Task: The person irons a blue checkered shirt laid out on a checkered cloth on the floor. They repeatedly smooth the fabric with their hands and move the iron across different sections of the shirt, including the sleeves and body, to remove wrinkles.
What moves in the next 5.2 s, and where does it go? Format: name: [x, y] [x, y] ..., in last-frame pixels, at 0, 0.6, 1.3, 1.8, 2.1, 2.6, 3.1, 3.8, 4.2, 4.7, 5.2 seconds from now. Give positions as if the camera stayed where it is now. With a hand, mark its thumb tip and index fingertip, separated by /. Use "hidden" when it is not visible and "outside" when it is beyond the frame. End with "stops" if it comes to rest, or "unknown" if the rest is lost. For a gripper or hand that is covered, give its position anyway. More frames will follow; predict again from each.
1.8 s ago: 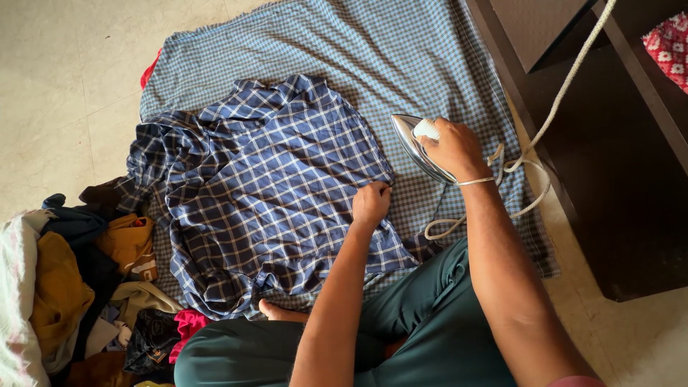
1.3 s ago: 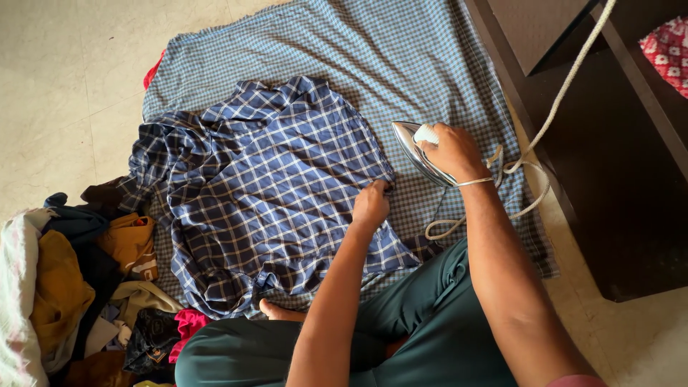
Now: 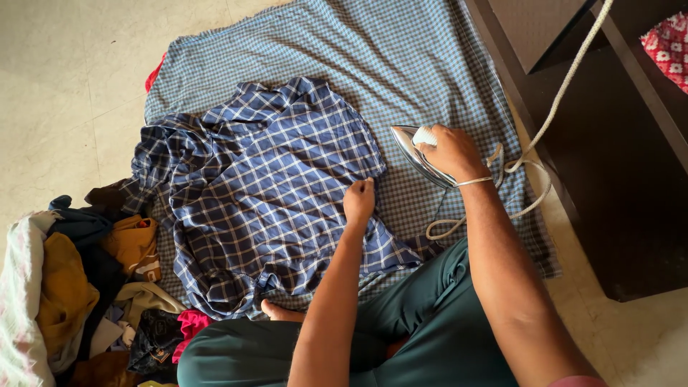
white and chrome clothes iron: [431, 155] [409, 165] [391, 192] [425, 158] [428, 145] [433, 156] [438, 154] [438, 154] [435, 152] [420, 161] [399, 165]
left hand: [371, 178]/[370, 186] [415, 254]/[403, 241] [407, 261]/[406, 260] [413, 248]/[402, 251] [398, 211]/[386, 199] [383, 200]/[381, 200] [381, 192]/[379, 199] [393, 217]/[393, 203] [404, 218]/[397, 203] [413, 225]/[397, 204] [412, 230]/[398, 217]
right hand: [420, 146]/[432, 139] [401, 163]/[412, 154] [375, 194]/[380, 181] [409, 145]/[423, 137] [415, 131]/[432, 123] [419, 143]/[432, 137] [387, 181]/[396, 179] [389, 180]/[404, 178] [420, 136]/[437, 129] [416, 161]/[421, 147] [389, 165]/[397, 153]

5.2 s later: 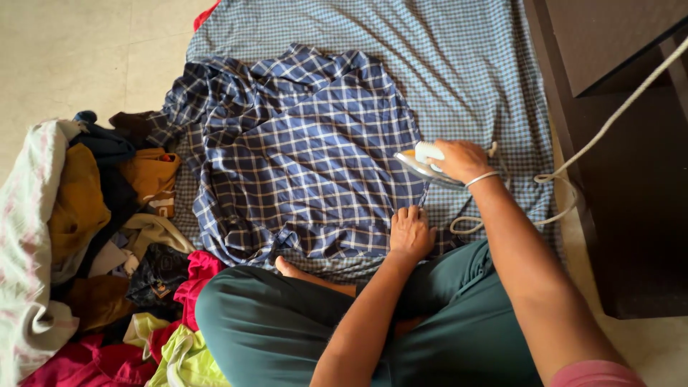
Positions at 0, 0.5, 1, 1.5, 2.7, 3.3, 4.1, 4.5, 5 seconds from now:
white and chrome clothes iron: [435, 164] [436, 168] [434, 179] [433, 191] [436, 162] [434, 159] [427, 182] [433, 189] [433, 181]
left hand: [435, 230]/[422, 214] [434, 241]/[422, 226] [434, 244]/[422, 236] [439, 244]/[425, 238] [445, 248]/[430, 247] [446, 253]/[431, 247] [443, 251]/[431, 249] [407, 248]/[404, 242] [397, 254]/[399, 256]
right hand: [428, 162]/[438, 152] [419, 159]/[438, 156] [413, 182]/[432, 175] [414, 201]/[428, 186] [415, 145]/[445, 155] [422, 130]/[445, 144] [406, 168]/[431, 169] [413, 189]/[435, 182] [413, 177]/[435, 170]

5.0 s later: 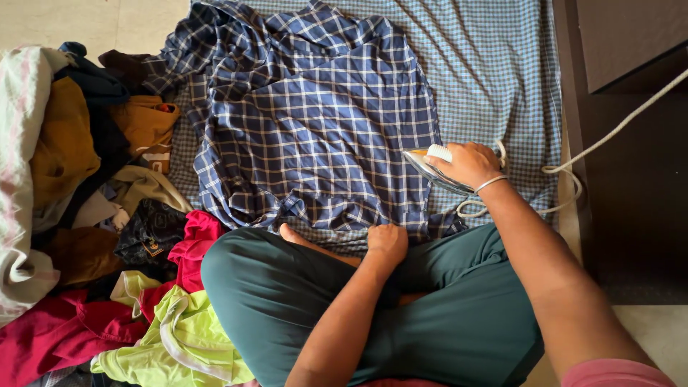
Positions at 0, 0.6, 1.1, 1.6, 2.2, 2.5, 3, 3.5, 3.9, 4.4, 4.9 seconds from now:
white and chrome clothes iron: [444, 169] [430, 173] [418, 136] [416, 102] [416, 91] [422, 95] [427, 113] [429, 135] [441, 162] [443, 160] [410, 170]
navy blue checkered shirt: [316, 120] [316, 127] [309, 130] [311, 127] [311, 136] [313, 128] [310, 129] [302, 135] stops
left hand: [398, 239]/[398, 240] [399, 252]/[396, 246] [399, 253]/[397, 248] [399, 253]/[397, 252] [399, 259]/[396, 258] [399, 256]/[397, 256] [397, 255]/[395, 252] [394, 254]/[392, 248] stops
right hand: [428, 162]/[448, 158] [416, 171]/[433, 163] [404, 128]/[426, 125] [401, 83]/[425, 88] [403, 68]/[426, 77] [410, 73]/[434, 78] [415, 93]/[439, 100] [415, 118]/[439, 126] [428, 150]/[449, 150] [433, 153]/[454, 150] [396, 163]/[417, 155]

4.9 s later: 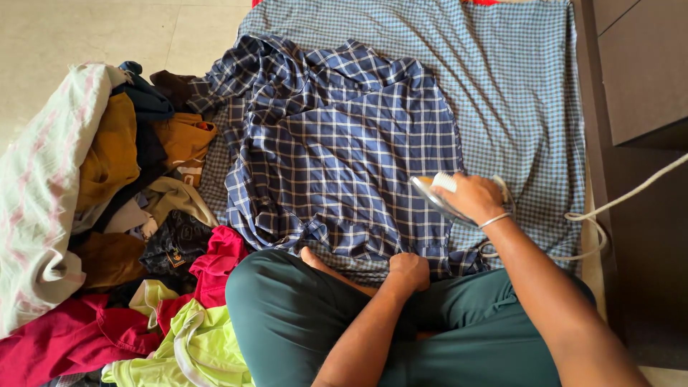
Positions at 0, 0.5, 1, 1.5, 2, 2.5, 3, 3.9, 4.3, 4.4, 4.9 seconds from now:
white and chrome clothes iron: [447, 198] [437, 167] [432, 129] [418, 161] [424, 206] [424, 212] [403, 224] [393, 150] [406, 115] [411, 110] [420, 119]
navy blue checkered shirt: [340, 154] [342, 152] [343, 150] [345, 153] [348, 154] [346, 151] [340, 149] [341, 140] stops
left hand: [421, 279]/[419, 272] [425, 279]/[423, 275] [424, 279]/[421, 275] [425, 280]/[422, 273] [362, 242]/[355, 213] [352, 237]/[347, 227] [329, 225]/[328, 219] [325, 161]/[334, 152] [287, 158]/[287, 154] [288, 149]/[274, 145] [254, 151]/[251, 151]
right hand: [435, 190]/[456, 184] [423, 161]/[443, 154] [420, 111]/[441, 116] [404, 154]/[424, 151] [407, 207]/[427, 197] [409, 206]/[430, 198] [388, 229]/[407, 216] [377, 146]/[399, 137] [391, 102]/[414, 103] [397, 91]/[420, 97] [406, 102]/[431, 109]

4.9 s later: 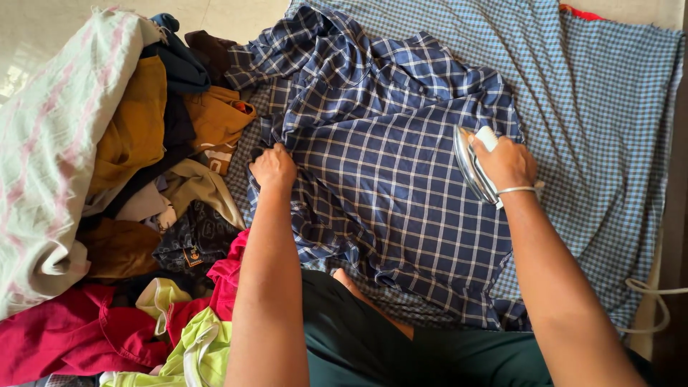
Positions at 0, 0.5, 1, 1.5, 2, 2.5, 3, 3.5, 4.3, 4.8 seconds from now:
white and chrome clothes iron: [483, 162] [468, 199] [447, 247] [434, 269] [388, 234] [404, 179] [449, 149] [490, 169] [481, 241] [446, 252]
navy blue checkered shirt: [384, 161] [383, 159] [385, 168] [388, 169] [380, 162] [389, 158] [390, 164] [384, 164] [386, 176] [386, 176]
left hand: [284, 154]/[280, 152] [270, 147]/[270, 147] [335, 155]/[318, 139] [346, 209]/[341, 201] [318, 206]/[315, 199] [318, 214]/[312, 200] [319, 214]/[310, 207] [317, 211]/[307, 205] [338, 198]/[338, 193] [341, 202]/[339, 196]
right hand: [473, 140]/[497, 152] [455, 189]/[479, 189] [429, 244]/[454, 237] [414, 268]/[438, 258] [370, 234]/[394, 225] [388, 170]/[412, 166] [439, 132]/[462, 137] [482, 144]/[505, 154] [467, 238]/[488, 230] [428, 255]/[454, 241]

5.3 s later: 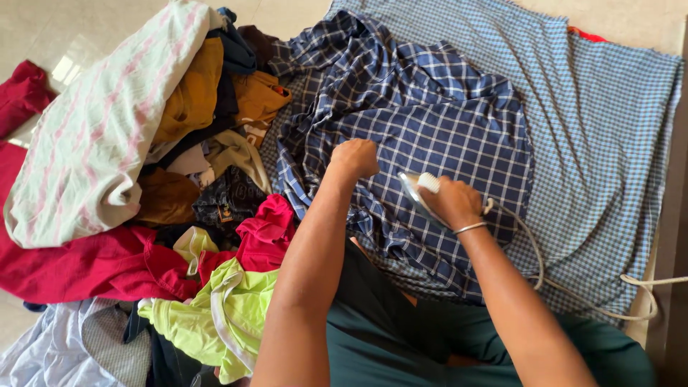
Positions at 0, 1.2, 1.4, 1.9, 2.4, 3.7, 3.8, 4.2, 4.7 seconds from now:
white and chrome clothes iron: [431, 198] [481, 212] [499, 219] [422, 212] [381, 189] [513, 187] [513, 191] [497, 224] [543, 212]
left hand: [365, 163]/[366, 162] [310, 206]/[298, 206] [311, 204]/[296, 207] [348, 185]/[330, 190] [336, 177]/[328, 176] [339, 176]/[326, 178] [337, 177]/[327, 178] [338, 176]/[327, 171] [351, 169]/[336, 161]
right hand: [419, 188]/[439, 188] [468, 196]/[489, 204] [487, 203]/[511, 213] [403, 212]/[425, 205] [364, 184]/[387, 179] [505, 164]/[526, 178] [503, 170]/[525, 186] [485, 218]/[504, 216] [547, 194]/[554, 206]

